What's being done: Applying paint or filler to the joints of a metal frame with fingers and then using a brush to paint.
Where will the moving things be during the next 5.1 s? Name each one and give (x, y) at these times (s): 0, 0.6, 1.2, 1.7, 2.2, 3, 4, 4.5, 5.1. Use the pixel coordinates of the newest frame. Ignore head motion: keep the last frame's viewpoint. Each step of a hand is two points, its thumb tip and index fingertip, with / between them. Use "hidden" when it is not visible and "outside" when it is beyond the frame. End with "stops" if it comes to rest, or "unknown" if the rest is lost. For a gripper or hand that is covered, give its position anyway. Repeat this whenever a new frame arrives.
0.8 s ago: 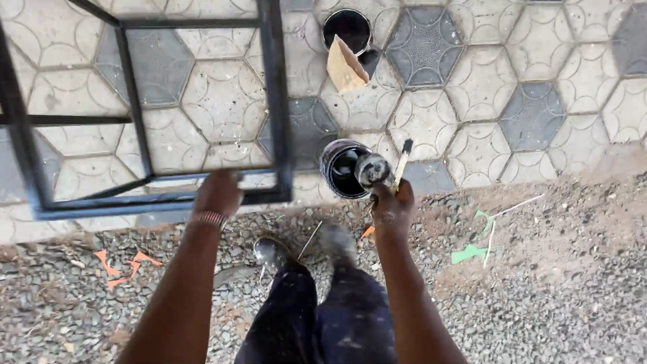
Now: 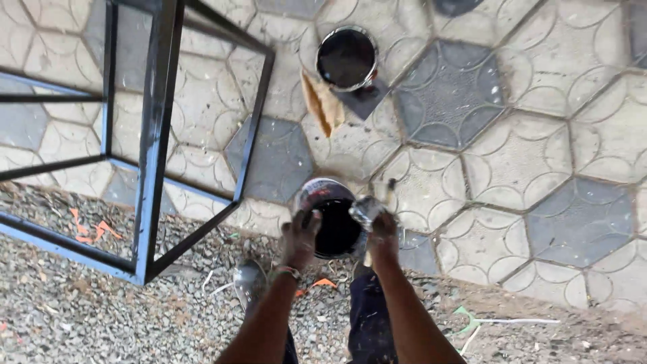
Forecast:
large black and red paint can: (329, 217) (487, 180) stops
round metal paint can lid: (347, 59) (347, 59) (347, 59) (347, 59) (366, 50) (511, 188) (500, 188) stops
wooden-handled paintbrush: (382, 214) (576, 164) (495, 143) (440, 129) stops
small metal tin: (367, 211) (528, 176) (438, 143) (437, 137) stops
paint-stained orange rag: (370, 81) (370, 81) (370, 81) (370, 81) (370, 81) (370, 81) (370, 81) (373, 91) (518, 188)
left hand: (313, 222)/(318, 210) (449, 205)/(433, 194) (394, 183)/(400, 181) (375, 169)/(372, 163) (341, 137)/(355, 138) (434, 202)/(441, 208) (344, 115)/(350, 115) (361, 125)/(366, 128) (445, 202)/(442, 201)
right hand: (381, 216)/(376, 216) (542, 189)/(546, 198) (436, 161)/(438, 169) (405, 125)/(407, 130) (389, 65)/(395, 72) (466, 207)/(467, 211) (372, 108)/(379, 84) (360, 107)/(361, 95) (505, 192)/(503, 196)

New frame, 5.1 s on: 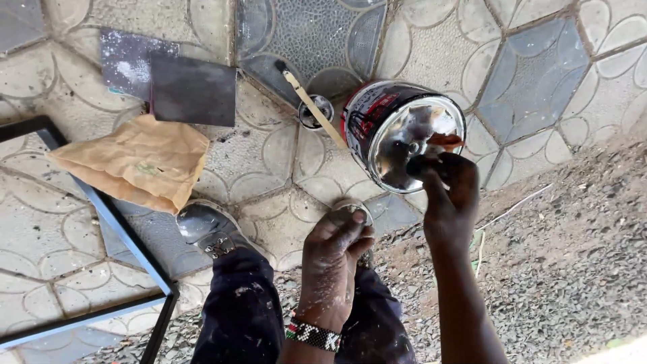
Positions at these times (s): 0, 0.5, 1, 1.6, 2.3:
brown paper bag: (139, 162) (139, 162) (133, 145) (311, 174) (259, 158)
left hand: (359, 218)/(357, 214) (234, 202)/(277, 172) (154, 223)/(163, 223) (243, 228)/(263, 207) (147, 205)/(169, 187)
right hand: (419, 173)/(420, 176) (253, 181)/(269, 200) (188, 188)/(166, 152) (348, 217)/(358, 193) (204, 113)/(181, 57)

